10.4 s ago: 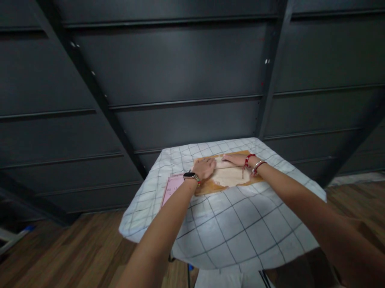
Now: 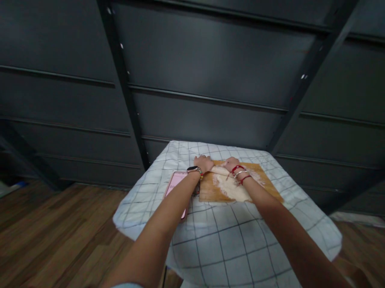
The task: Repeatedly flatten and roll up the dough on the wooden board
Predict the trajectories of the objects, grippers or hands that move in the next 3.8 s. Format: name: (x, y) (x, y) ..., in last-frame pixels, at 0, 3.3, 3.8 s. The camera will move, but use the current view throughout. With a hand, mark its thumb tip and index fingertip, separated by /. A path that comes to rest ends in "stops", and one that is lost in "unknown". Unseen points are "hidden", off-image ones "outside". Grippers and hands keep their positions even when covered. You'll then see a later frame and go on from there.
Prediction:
right hand: (222, 165)/(224, 164) (230, 168)/(229, 173) (242, 163)/(240, 168)

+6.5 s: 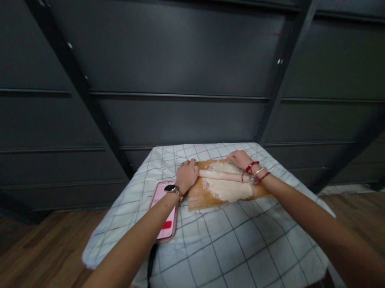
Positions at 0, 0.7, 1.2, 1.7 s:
wooden rolling pin: (220, 175) (220, 172) (221, 173) (221, 167)
left hand: (195, 167)/(195, 164) (198, 163)/(197, 163) (197, 164)/(196, 164) (199, 161)/(200, 153)
right hand: (227, 157)/(231, 163) (228, 162)/(229, 166) (227, 174)/(227, 170) (235, 168)/(233, 165)

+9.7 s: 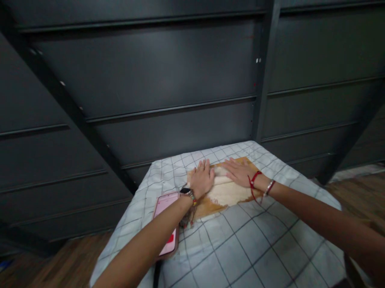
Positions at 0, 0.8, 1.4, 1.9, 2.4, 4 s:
wooden rolling pin: (223, 179) (221, 174) (225, 190) (225, 175) (223, 173) (217, 166)
left hand: (213, 170)/(208, 161) (210, 166)/(208, 161) (219, 205)/(213, 187) (213, 164)/(208, 159) unknown
right hand: (226, 176)/(221, 166) (225, 170)/(225, 164) (243, 201)/(233, 187) (227, 168)/(225, 162) (225, 161)/(228, 164) (215, 155)/(216, 158)

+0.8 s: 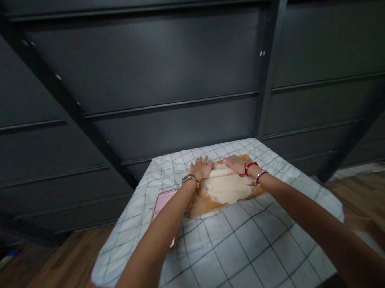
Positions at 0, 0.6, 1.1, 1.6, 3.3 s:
wooden rolling pin: (221, 172) (225, 189) (225, 173) (223, 170) (218, 163)
left hand: (210, 163)/(208, 158) (219, 203)/(213, 185) (213, 162)/(209, 157) unknown
right hand: (225, 167)/(225, 162) (243, 199)/(233, 185) (227, 165)/(226, 160) (226, 159)/(228, 161) (215, 153)/(216, 156)

